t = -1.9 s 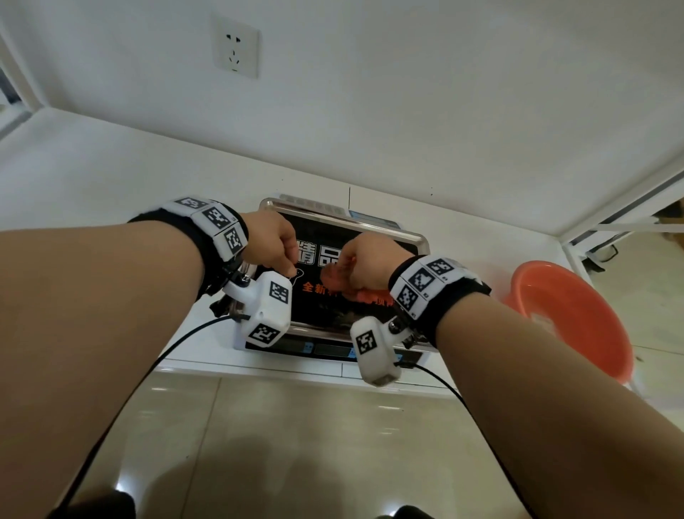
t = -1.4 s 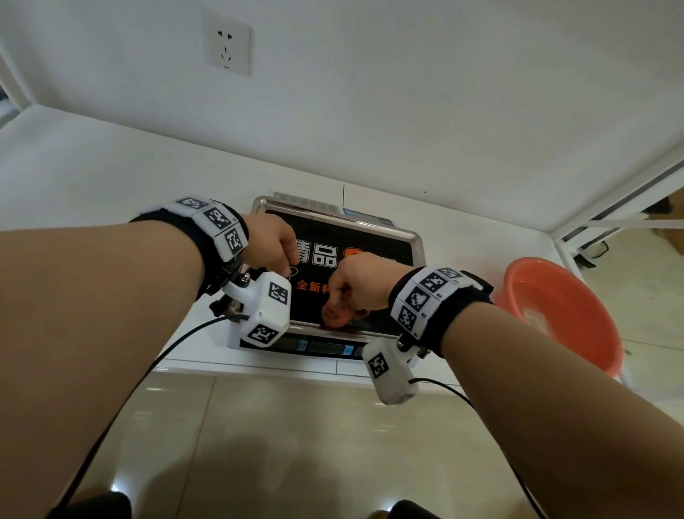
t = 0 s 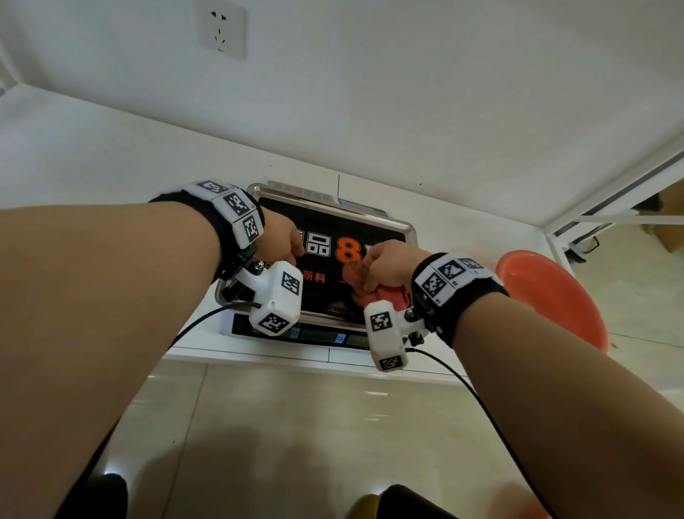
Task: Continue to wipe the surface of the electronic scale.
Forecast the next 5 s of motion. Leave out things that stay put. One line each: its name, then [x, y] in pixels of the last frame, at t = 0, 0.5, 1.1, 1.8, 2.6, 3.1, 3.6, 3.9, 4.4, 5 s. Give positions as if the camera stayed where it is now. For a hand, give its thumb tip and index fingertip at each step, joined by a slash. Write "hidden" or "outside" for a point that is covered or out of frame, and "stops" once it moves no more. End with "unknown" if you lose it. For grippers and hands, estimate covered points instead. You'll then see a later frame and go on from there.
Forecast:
red rag: [370, 287] [367, 284] [351, 284] [350, 288] [332, 309] [358, 306] [352, 307] [353, 309] [341, 310] [328, 298]
left hand: [288, 264]/[301, 250] [289, 260]/[308, 259] [278, 269]/[299, 268] [273, 265]/[289, 272] [280, 272]/[289, 275] [276, 270]/[290, 275] [275, 268]/[286, 271] stops
right hand: [365, 289]/[363, 277] [360, 278]/[359, 276] [359, 274]/[353, 280] [357, 284]/[338, 279] [328, 298]/[327, 303] [359, 294]/[344, 291] [349, 297]/[336, 284] [351, 322]/[337, 298] [340, 324]/[335, 294] [330, 299]/[329, 288]

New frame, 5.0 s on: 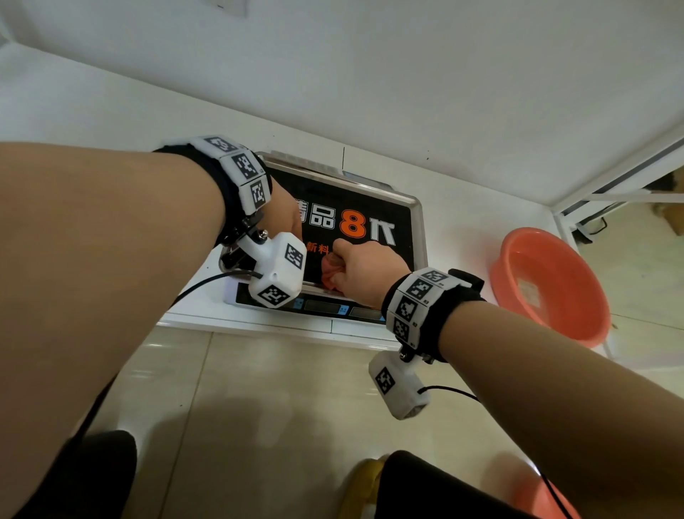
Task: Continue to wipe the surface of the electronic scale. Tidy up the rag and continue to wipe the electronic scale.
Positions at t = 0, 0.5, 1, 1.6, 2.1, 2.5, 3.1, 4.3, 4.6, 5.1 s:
red rag: [332, 270] [341, 272] [376, 269] [350, 277] [331, 268] [364, 192] [396, 145] [353, 182] [357, 187] [358, 180]
left hand: [281, 233]/[293, 239] [285, 240]/[297, 245] [280, 235]/[293, 238] [284, 234]/[297, 239] [282, 237]/[300, 243] [295, 211]/[319, 209] [366, 172]/[371, 173] [337, 136]/[336, 148] [338, 150]/[327, 152] [345, 143]/[330, 164]
right hand: [334, 270]/[333, 259] [349, 274]/[341, 272] [363, 259]/[365, 250] [346, 275]/[341, 265] [322, 271]/[315, 256] [364, 179]/[358, 162] [405, 126]/[399, 114] [361, 193]/[361, 187] [361, 191]/[358, 181] [369, 177]/[368, 177]

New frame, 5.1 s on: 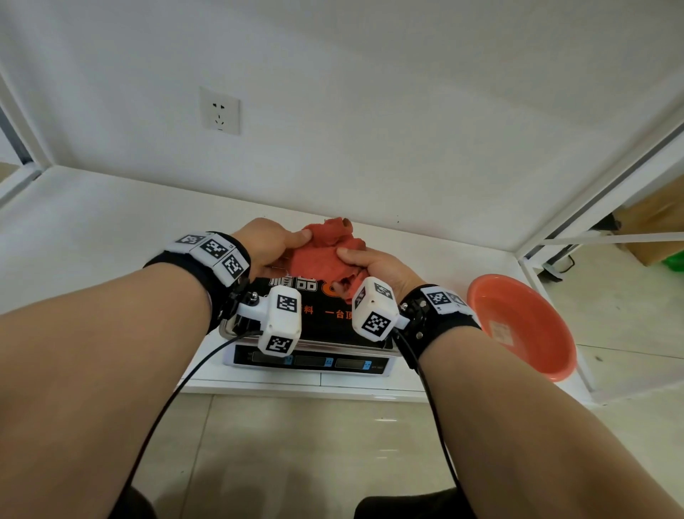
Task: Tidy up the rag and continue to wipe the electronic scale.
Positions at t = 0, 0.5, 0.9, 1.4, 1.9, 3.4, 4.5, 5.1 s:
red rag: [326, 256] [330, 254] [339, 262] [343, 248] [331, 258] [329, 242] [322, 237] [334, 245]
left hand: [313, 231]/[304, 245] [336, 224]/[324, 231] [318, 237]/[341, 233] [309, 243]/[323, 242] [332, 247]/[332, 247] [325, 237]/[331, 239] [325, 205]/[335, 237] [337, 269]/[335, 245]
right hand: [334, 253]/[334, 252] [334, 262]/[336, 261] [343, 235]/[329, 254] [346, 241]/[337, 259] [333, 244]/[321, 261] [343, 216]/[335, 227] [336, 233]/[330, 228] [332, 244]/[329, 238]

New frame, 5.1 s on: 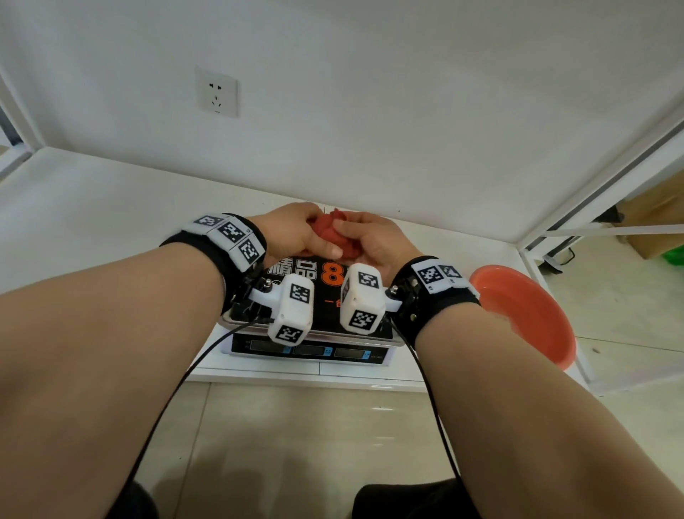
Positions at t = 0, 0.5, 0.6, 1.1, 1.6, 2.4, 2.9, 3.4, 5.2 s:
red rag: [335, 232] [330, 229] [329, 231] [318, 255] [378, 263] [362, 272] [357, 273] [333, 267] [265, 235]
left hand: [338, 256]/[336, 232] [318, 228]/[318, 213] [318, 232]/[315, 213] [315, 237]/[322, 238] [275, 254]/[282, 250] [248, 260]/[252, 255] [236, 258]/[239, 261] [229, 259]/[232, 260] [233, 261]/[236, 256]
right hand: [333, 231]/[330, 225] [346, 234]/[346, 210] [343, 232]/[333, 203] [315, 249]/[311, 231] [384, 259]/[374, 252] [366, 278]/[366, 271] [362, 287]/[357, 273] [341, 276]/[330, 268] [275, 242]/[271, 244]

